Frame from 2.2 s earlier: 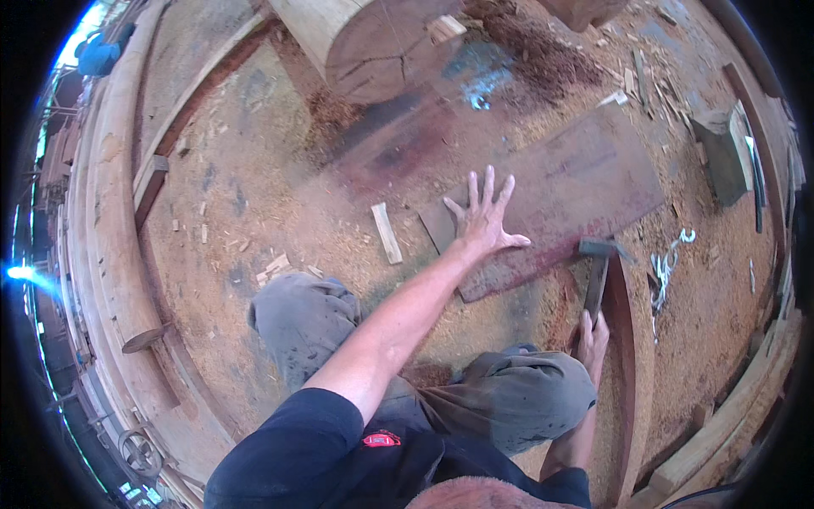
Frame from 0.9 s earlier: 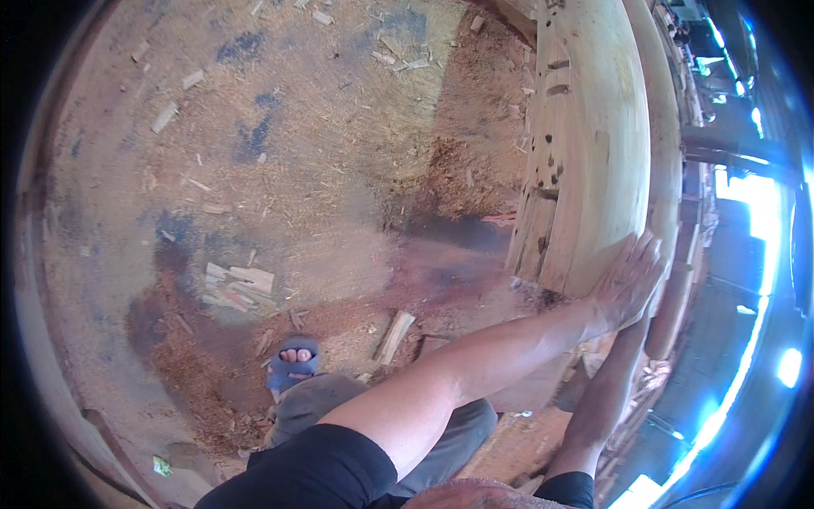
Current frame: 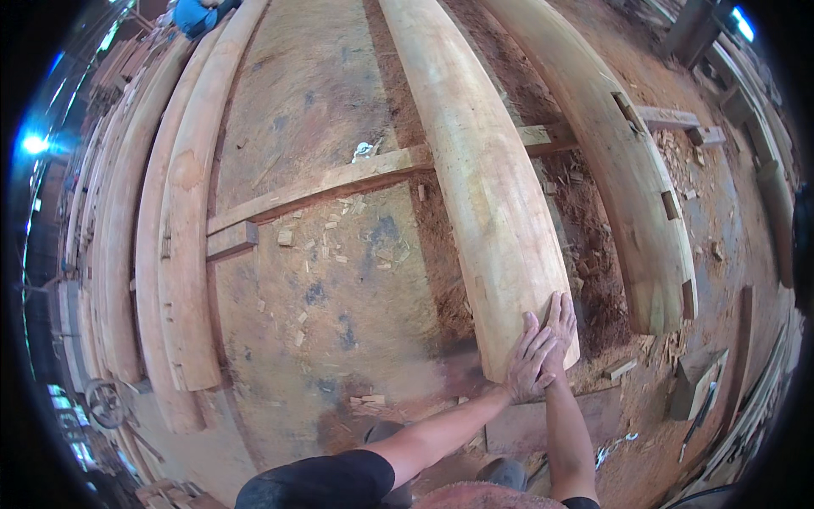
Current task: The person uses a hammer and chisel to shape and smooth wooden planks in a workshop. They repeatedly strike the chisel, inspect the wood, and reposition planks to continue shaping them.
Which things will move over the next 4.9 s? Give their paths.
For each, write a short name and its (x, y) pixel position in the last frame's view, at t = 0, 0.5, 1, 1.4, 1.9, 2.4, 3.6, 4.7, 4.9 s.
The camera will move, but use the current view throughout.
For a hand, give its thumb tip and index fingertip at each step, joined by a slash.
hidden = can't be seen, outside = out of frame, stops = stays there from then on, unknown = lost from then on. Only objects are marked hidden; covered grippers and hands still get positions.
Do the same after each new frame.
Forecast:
large wooden log with mortises: (483, 178) (483, 178) (483, 178) (483, 178) (483, 143) (475, 141) (430, 134) (431, 172) (420, 165)
left hand: (558, 373)/(552, 334) (419, 299)/(403, 286) (424, 185)/(422, 165) (432, 206)/(431, 188) (480, 191)/(441, 203) (484, 182)/(441, 193) (427, 248)/(392, 250) (449, 262)/(401, 269) (422, 267)/(386, 269)
right hand: (529, 317)/(560, 294) (529, 320)/(556, 298) (539, 236)/(556, 239) (541, 240)/(557, 240) (540, 240)/(553, 243) (565, 304)/(560, 325) (491, 323)/(514, 330) (519, 333)/(518, 340) (497, 338)/(507, 344)

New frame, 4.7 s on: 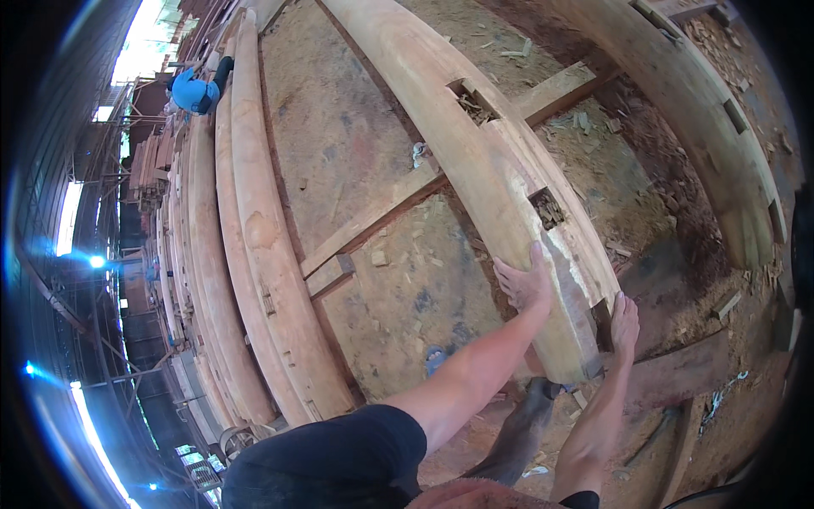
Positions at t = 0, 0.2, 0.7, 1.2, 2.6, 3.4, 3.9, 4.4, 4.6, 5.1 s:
large wooden log with mortises: (490, 159) (480, 155) (471, 172) (469, 190) (441, 211) (406, 201) (385, 207) (379, 211) (374, 227) (400, 279)
left hand: (537, 244)/(494, 260) (513, 254)/(480, 262) (513, 278)/(474, 280) (492, 288)/(462, 284) (450, 319)/(436, 322) (428, 333)/(428, 329) (435, 344)/(416, 351) (409, 348)/(412, 347) (408, 357)/(410, 358) (412, 361)/(407, 363)
right hand: (622, 294)/(623, 299) (601, 306)/(613, 307) (558, 331)/(588, 326) (564, 331)/(593, 325) (523, 346)/(554, 343) (517, 341)/(531, 335) (480, 364)/(505, 355) (471, 365)/(496, 350) (450, 374)/(479, 359) (454, 375)/(480, 360)

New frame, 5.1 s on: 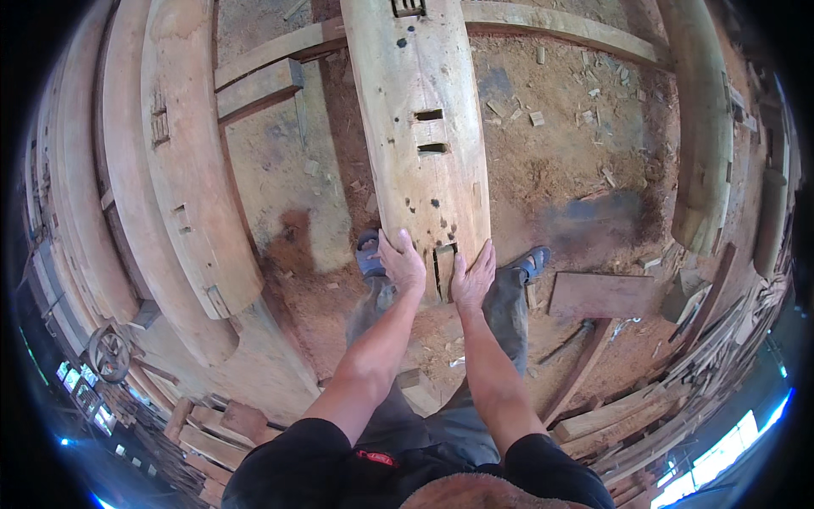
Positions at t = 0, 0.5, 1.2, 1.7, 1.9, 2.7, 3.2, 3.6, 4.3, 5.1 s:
large wooden log with mortises: (420, 115) (385, 73) (407, 144) (431, 193) stops
metal chisel: hidden hidden hidden hidden hidden (739, 95) hidden hidden (594, 483) (413, 485)
left hand: (401, 231)/(379, 232) (378, 226)/(374, 224) (382, 227)/(373, 227) (391, 245)/(369, 249) (438, 308)/(419, 304) (591, 321)/(581, 330) (777, 228)/(764, 190) unknown
right hand: (458, 255)/(492, 241) (436, 252)/(477, 242) (449, 254)/(481, 233) (612, 295)/(617, 284) (669, 222)/(671, 217) (738, 117)/(734, 112) unknown

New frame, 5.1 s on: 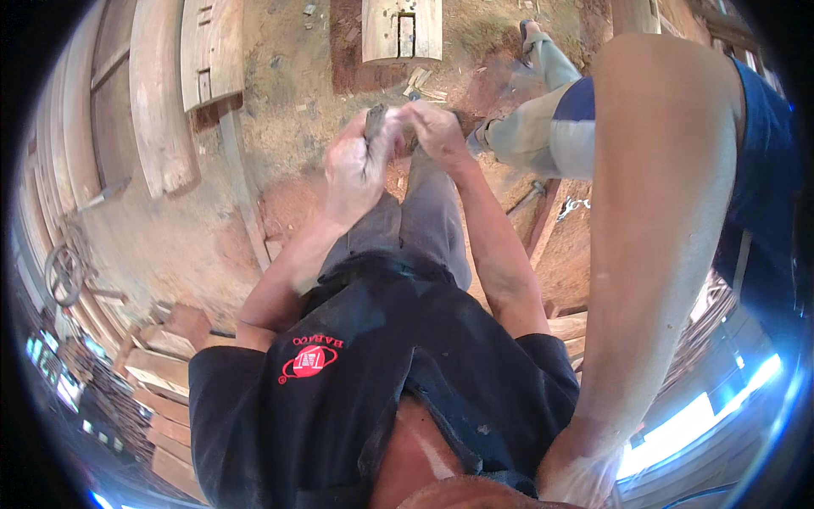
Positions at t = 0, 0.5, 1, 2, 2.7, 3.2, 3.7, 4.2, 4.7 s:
metal chisel: (375, 125) (402, 95) (405, 83) (397, 40) stops
dark plumb bob on a string: hidden (423, 102) (412, 86) (404, 66) stops
left hand: (386, 126)/(396, 119) (406, 116)/(404, 98) (412, 88)/(416, 82) (400, 50)/(401, 45) stops
right hand: (408, 118)/(405, 112) (431, 107)/(432, 103) (425, 90)/(424, 83) (458, 106)/(460, 103) stops

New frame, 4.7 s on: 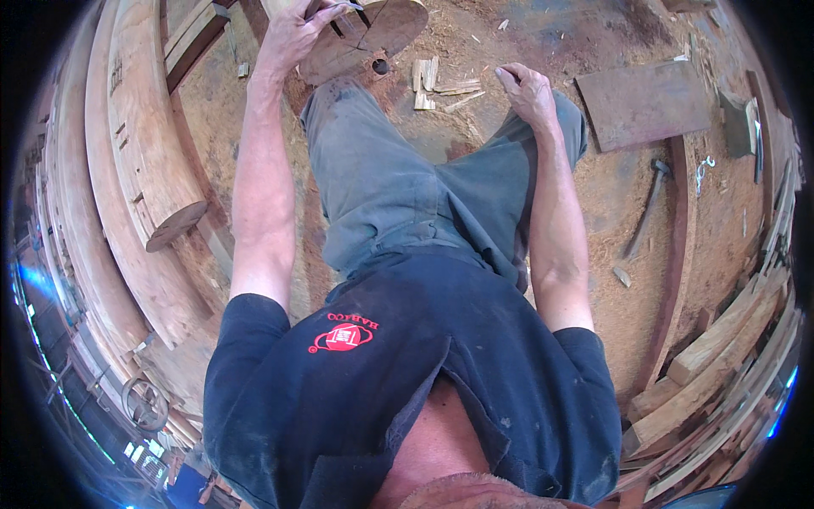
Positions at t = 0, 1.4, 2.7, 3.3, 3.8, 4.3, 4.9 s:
large wooden log with mortises: (369, 28) (369, 28) (369, 28) (369, 28) outside outside outside
metal chisel: (313, 8) outside (476, 33) (458, 33) hidden hidden hidden
dark plumb bob on a string: (380, 66) (386, 70) (508, 82) stops
left hand: (335, 10)/(336, 6) (334, 6)/(330, 1) (494, 36)/(472, 21) outside outside outside outside
right hand: (498, 71)/(502, 68) (493, 70)/(495, 68) (491, 29)/(469, 31) outside outside outside outside

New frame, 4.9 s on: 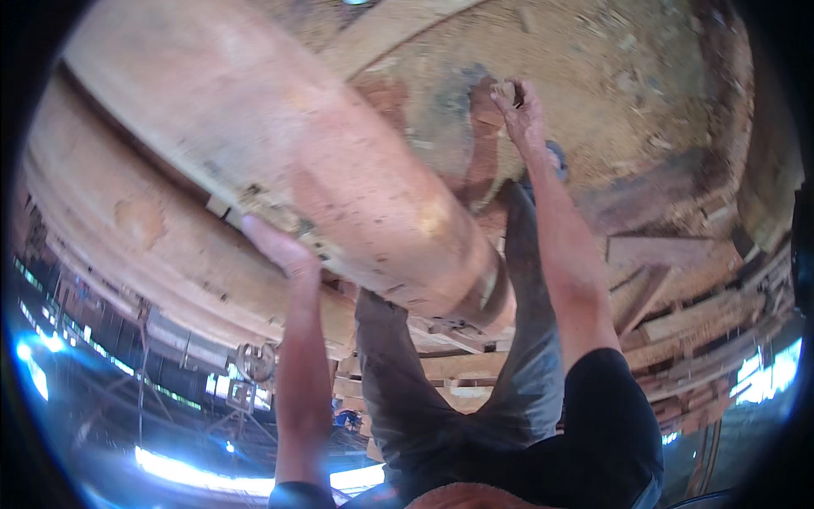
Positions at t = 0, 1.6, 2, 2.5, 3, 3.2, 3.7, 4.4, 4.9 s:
large wooden log with mortises: (293, 146) (209, 95) (228, 87) (252, 119) (255, 107) (245, 109) (244, 109) (241, 115) (310, 177)
small wooden wedge block: (506, 93) hidden hidden hidden hidden hidden (338, 59) (339, 65) hidden
left hand: (242, 219)/(251, 193) (199, 83)/(141, 81) (211, 88)/(154, 88) (199, 91)/(145, 85) (194, 95)/(143, 91) (196, 93)/(145, 89) (199, 92)/(145, 87) (199, 95)/(146, 90) (208, 80)/(160, 71)
right hand: (487, 93)/(501, 78) (406, 125)/(395, 137) (407, 129)/(392, 133) (405, 126)/(398, 139) (333, 53)/(335, 61) (335, 47)/(332, 62) (330, 63)/(326, 56) (334, 68)/(326, 59) (389, 261)/(427, 226)

